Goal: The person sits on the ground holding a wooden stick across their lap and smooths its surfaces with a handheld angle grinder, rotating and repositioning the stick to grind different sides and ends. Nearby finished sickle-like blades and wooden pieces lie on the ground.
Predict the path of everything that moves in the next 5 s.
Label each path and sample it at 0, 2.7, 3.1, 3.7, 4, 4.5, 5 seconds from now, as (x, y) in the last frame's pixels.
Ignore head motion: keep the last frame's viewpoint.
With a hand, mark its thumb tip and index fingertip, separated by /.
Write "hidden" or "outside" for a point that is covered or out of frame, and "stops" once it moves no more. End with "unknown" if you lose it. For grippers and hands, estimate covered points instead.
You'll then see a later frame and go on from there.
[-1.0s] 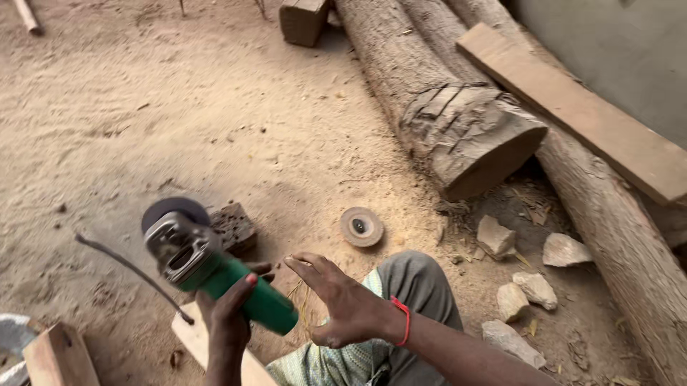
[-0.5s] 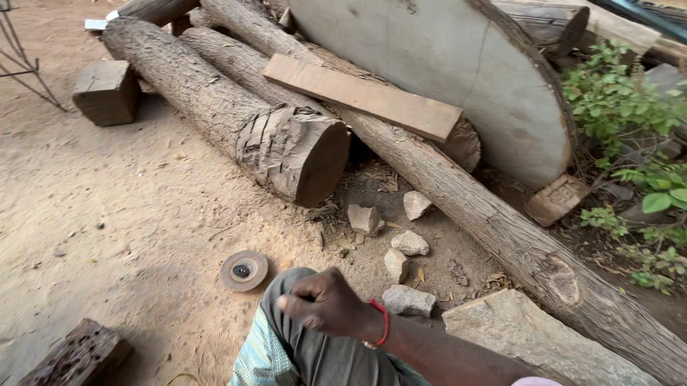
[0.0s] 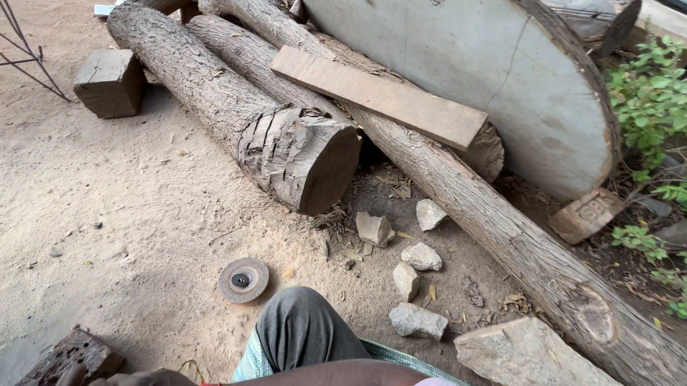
green angle grinder: hidden (156, 281) (162, 273) (169, 257) (161, 279) (165, 301) (164, 321)
right hand: outside/(118, 376) (157, 328)/(157, 306) (161, 313)/(167, 311) (175, 304)/(174, 293) (185, 323)/(182, 304) (202, 326)/(192, 304) (200, 331)/(174, 307)

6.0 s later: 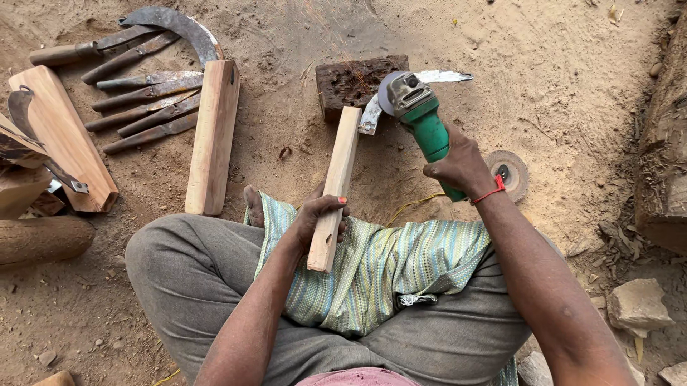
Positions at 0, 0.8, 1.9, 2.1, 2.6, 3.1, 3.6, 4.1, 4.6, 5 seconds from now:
green angle grinder: (425, 129) (416, 122) (411, 121) (412, 132) (404, 133) (408, 122) (418, 107) (452, 107) (429, 117) (420, 130)
left hand: (341, 203)/(333, 174) (332, 210)/(331, 203) (342, 224)/(318, 163) (342, 226)/(317, 167) (346, 227)/(319, 162) (346, 229)/(320, 166) (346, 227)/(320, 166) (351, 227)/(322, 162) (347, 226)/(322, 164) (337, 217)/(327, 167)
right hand: (429, 172)/(437, 140) (420, 164)/(432, 136) (416, 167)/(425, 141) (418, 170)/(427, 137) (418, 175)/(424, 140) (414, 167)/(423, 133) (422, 152)/(437, 122) (436, 141)/(457, 107) (431, 162)/(446, 131) (424, 169)/(434, 139)

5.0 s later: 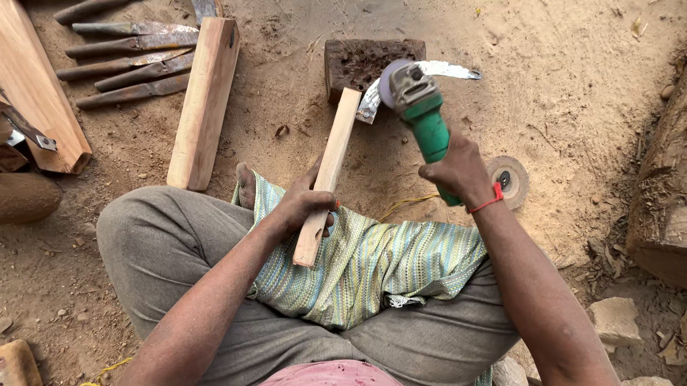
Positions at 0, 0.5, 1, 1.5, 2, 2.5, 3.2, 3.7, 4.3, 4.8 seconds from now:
green angle grinder: (426, 124) (417, 117) (412, 126) (409, 123) (401, 123) (402, 119) (443, 104) (435, 106) (447, 104) (460, 104)
wooden stick with curved blade: (327, 177) (322, 176) (316, 177) (314, 187) (321, 200) (326, 209) (328, 217) stops
left hand: (331, 205)/(324, 151) (328, 199)/(323, 160) (323, 195)/(318, 173) (322, 203)/(317, 181) (333, 209)/(331, 202) (337, 217)/(337, 210) (349, 252)/(302, 189) (353, 254)/(303, 190) stops
right hand: (425, 165)/(439, 135) (414, 162)/(429, 142) (411, 166)/(422, 137) (408, 166)/(422, 138) (402, 162)/(414, 137) (403, 158)/(417, 130) (434, 145)/(456, 107) (428, 149)/(445, 109) (435, 145)/(448, 115) (443, 141)/(464, 109)

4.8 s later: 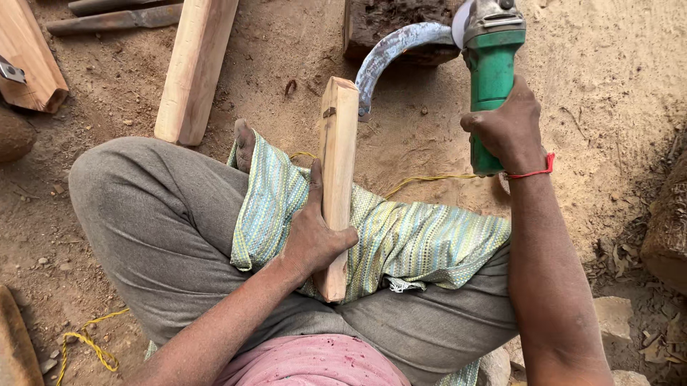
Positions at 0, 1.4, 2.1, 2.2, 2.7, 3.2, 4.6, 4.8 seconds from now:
green angle grinder: (492, 75) (418, 101) (412, 101) (408, 109) (407, 109) (411, 106) (426, 93) (433, 86)
wooden stick with curved blade: (336, 189) (334, 183) (318, 182) (317, 183) (317, 184) (332, 194) (382, 218) (385, 220)
left hand: (354, 232)/(305, 159) (348, 225)/(305, 158) (334, 206)/(323, 155) (334, 202)/(326, 152) (333, 200)/(327, 171) (348, 202)/(346, 193) (407, 227)/(381, 196) (411, 226)/(387, 199)
right hand: (465, 115)/(494, 81) (419, 151)/(438, 106) (407, 143)/(417, 113) (407, 147)/(413, 107) (406, 152)/(415, 111) (411, 149)/(416, 107) (420, 143)/(432, 107) (422, 137)/(441, 110)

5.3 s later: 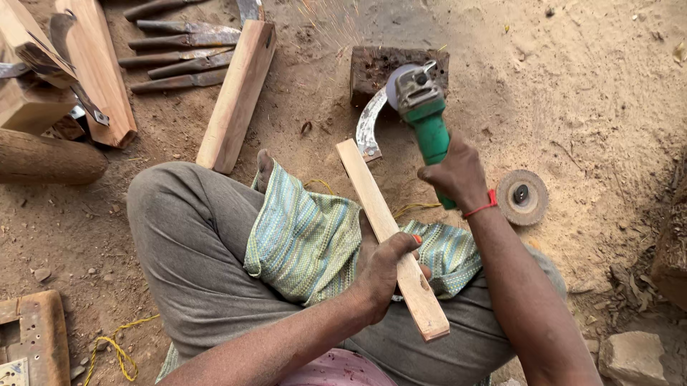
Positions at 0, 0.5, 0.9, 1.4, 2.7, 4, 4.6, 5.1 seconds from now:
green angle grinder: (429, 129) (433, 126) (431, 120) (408, 142) (413, 146) (440, 118) (483, 115) (449, 115)
wooden stick with curved blade: (390, 238) (398, 239) (395, 239) (342, 234) (354, 238) (370, 244) (237, 46) (304, 112)
left hand: (411, 240)/(388, 220) (418, 239)/(395, 220) (416, 240)/(389, 212) (360, 252)/(345, 216) (369, 246)/(363, 231) (390, 255)/(367, 226) (283, 61)/(271, 50) (315, 100)/(321, 111)
right hand: (427, 168)/(444, 142) (428, 165)/(444, 134) (430, 160)/(448, 132) (416, 182)/(417, 154) (417, 183)/(422, 146) (433, 159)/(451, 137) (461, 142)/(470, 129) (436, 148)/(458, 114)

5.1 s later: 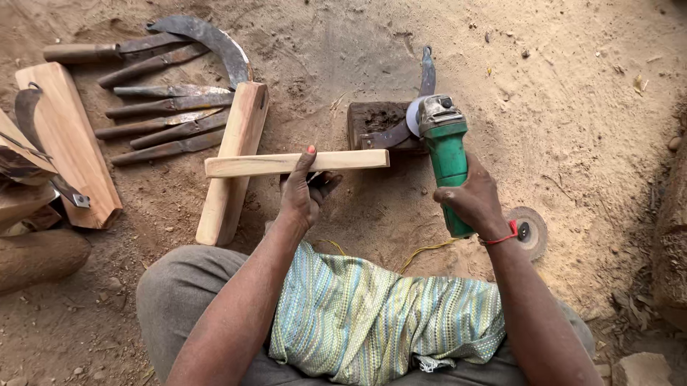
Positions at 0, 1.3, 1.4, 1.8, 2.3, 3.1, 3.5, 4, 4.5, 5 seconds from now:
green angle grinder: (445, 159) (425, 166) (435, 159) (424, 156) (440, 140) (425, 160) (420, 170) (432, 157) (420, 169) (434, 155)
wooden stick with curved blade: (298, 163) (302, 160) (301, 160) (300, 161) (303, 160) (303, 164) (278, 152) (255, 153) (251, 145) (249, 151)
left hand: (310, 151)/(315, 160) (327, 154)/(325, 161) (327, 153)/(324, 161) (327, 154)/(325, 160) (330, 154)/(327, 163) (330, 148)/(301, 153) (304, 142)/(284, 145) (288, 143)/(286, 146) (296, 139)/(294, 137) (298, 150)/(296, 147)
right hand: (438, 193)/(454, 156) (424, 203)/(439, 177) (426, 203)/(446, 178) (421, 196)/(436, 167) (430, 184)/(444, 168) (429, 196)/(439, 170) (422, 213)/(432, 189) (429, 197)/(441, 174) (421, 212)/(426, 188) (431, 196)/(441, 176)

